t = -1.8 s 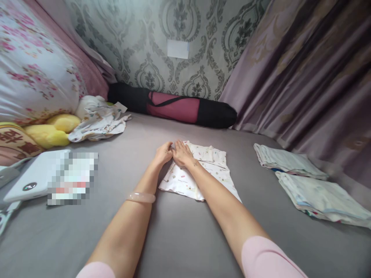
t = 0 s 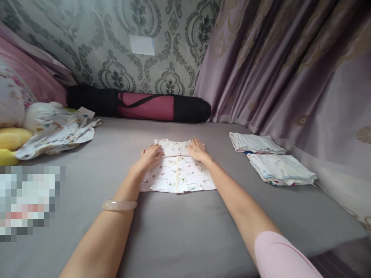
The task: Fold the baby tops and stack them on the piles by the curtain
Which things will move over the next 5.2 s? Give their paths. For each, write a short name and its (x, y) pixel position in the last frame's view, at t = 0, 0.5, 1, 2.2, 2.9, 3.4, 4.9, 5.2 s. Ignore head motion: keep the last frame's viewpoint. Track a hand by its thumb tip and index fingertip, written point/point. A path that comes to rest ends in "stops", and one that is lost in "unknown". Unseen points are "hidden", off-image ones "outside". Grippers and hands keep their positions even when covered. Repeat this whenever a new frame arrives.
white baby top with small colorful print: (177, 166) (177, 166) (178, 166) (184, 153) (180, 149) (181, 148) (186, 146) (186, 146)
left hand: (162, 152)/(163, 148) (162, 153)/(163, 149) (154, 165)/(147, 164) (156, 152)/(153, 153) (156, 143)/(154, 141) (156, 141)/(155, 138) (176, 151)/(172, 144) (170, 148)/(166, 144)
right hand: (188, 145)/(192, 141) (197, 150)/(198, 145) (211, 174)/(210, 167) (212, 151)/(210, 153) (203, 144)/(202, 145) (206, 143)/(205, 144) (181, 151)/(182, 143) (187, 148)/(189, 142)

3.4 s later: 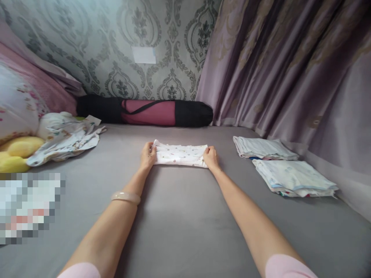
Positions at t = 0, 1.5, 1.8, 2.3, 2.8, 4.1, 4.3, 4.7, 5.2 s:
left hand: (156, 147)/(155, 144) (176, 157)/(172, 150) (170, 155)/(166, 151) (166, 154)/(162, 149) (166, 155)/(163, 151) (173, 146)/(172, 142) (176, 149)/(176, 143) (174, 150)/(172, 145) (166, 150)/(161, 144)
right hand: (207, 149)/(206, 150) (181, 157)/(182, 149) (187, 154)/(190, 148) (193, 153)/(194, 147) (191, 154)/(195, 149) (175, 156)/(174, 148) (182, 153)/(181, 144) (184, 153)/(187, 145) (193, 151)/(196, 145)

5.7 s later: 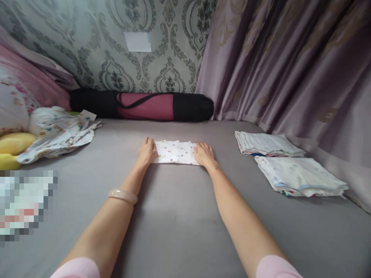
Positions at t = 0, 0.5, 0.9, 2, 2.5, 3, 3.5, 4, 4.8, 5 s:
white baby top with small colorful print: (176, 152) (178, 152) (176, 150) (180, 171) (179, 169) (171, 173) stops
left hand: (155, 144)/(155, 142) (155, 145)/(154, 146) (155, 141)/(151, 134) (148, 163)/(153, 160) (171, 156)/(175, 154) (173, 158)/(170, 152) (157, 146)/(161, 142) (164, 148)/(166, 145) (166, 150)/(166, 147) (167, 150)/(168, 146)
right hand: (196, 148)/(196, 145) (201, 147)/(198, 144) (202, 143)/(200, 142) (211, 168)/(206, 164) (182, 154)/(180, 146) (177, 160)/(177, 151) (171, 164)/(170, 153) (177, 159)/(180, 150) (195, 160)/(198, 152) (199, 159)/(199, 152)

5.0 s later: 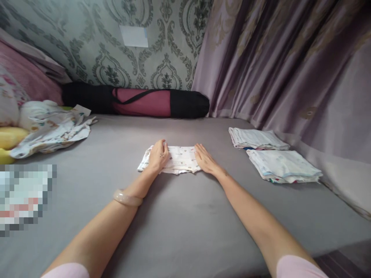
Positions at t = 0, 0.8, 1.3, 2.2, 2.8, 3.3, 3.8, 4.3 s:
white baby top with small colorful print: (177, 159) (177, 159) (177, 159) (188, 161) (186, 166) (244, 168) (300, 162) (299, 165)
left hand: (165, 144)/(166, 140) (178, 152)/(170, 144) (169, 150)/(160, 145) (161, 150)/(149, 145) (151, 156)/(148, 160) (200, 142)/(195, 142) (260, 149)/(258, 144) (263, 165)/(256, 156)
right hand: (196, 152)/(195, 146) (199, 150)/(197, 142) (199, 150)/(197, 142) (198, 155)/(202, 150) (199, 156)/(198, 152) (238, 154)/(236, 153) (315, 160)/(313, 154) (321, 158)/(321, 154)

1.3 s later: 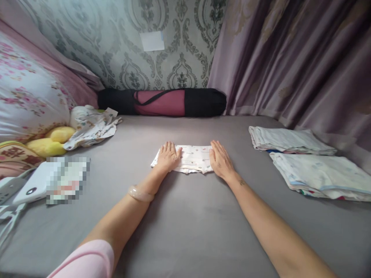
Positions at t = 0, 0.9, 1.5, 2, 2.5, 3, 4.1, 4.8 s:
white baby top with small colorful print: (190, 158) (190, 158) (186, 160) (235, 164) (336, 172) (343, 176) (351, 176) (351, 176)
left hand: (181, 149)/(173, 144) (173, 148)/(163, 144) (164, 154)/(161, 158) (211, 142)/(207, 142) (286, 152)/(285, 147) (290, 172)/(282, 161) (159, 149)/(159, 147) (140, 145)/(142, 143)
right hand: (211, 151)/(210, 142) (211, 156)/(215, 151) (211, 157)/(211, 152) (257, 158)/(255, 156) outside outside (294, 152)/(292, 145) (187, 158)/(187, 153)

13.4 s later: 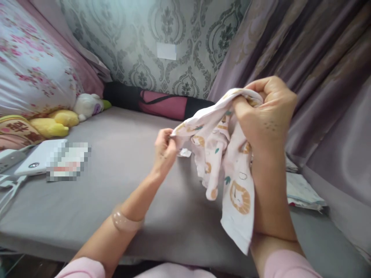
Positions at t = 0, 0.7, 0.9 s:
white baby top with lion print: (223, 147) (178, 168) (179, 171)
left hand: (176, 134)/(175, 133) (166, 141)/(164, 144) (191, 146)/(184, 157)
right hand: (233, 96)/(236, 98) (198, 150)/(196, 147) (198, 150)/(196, 146)

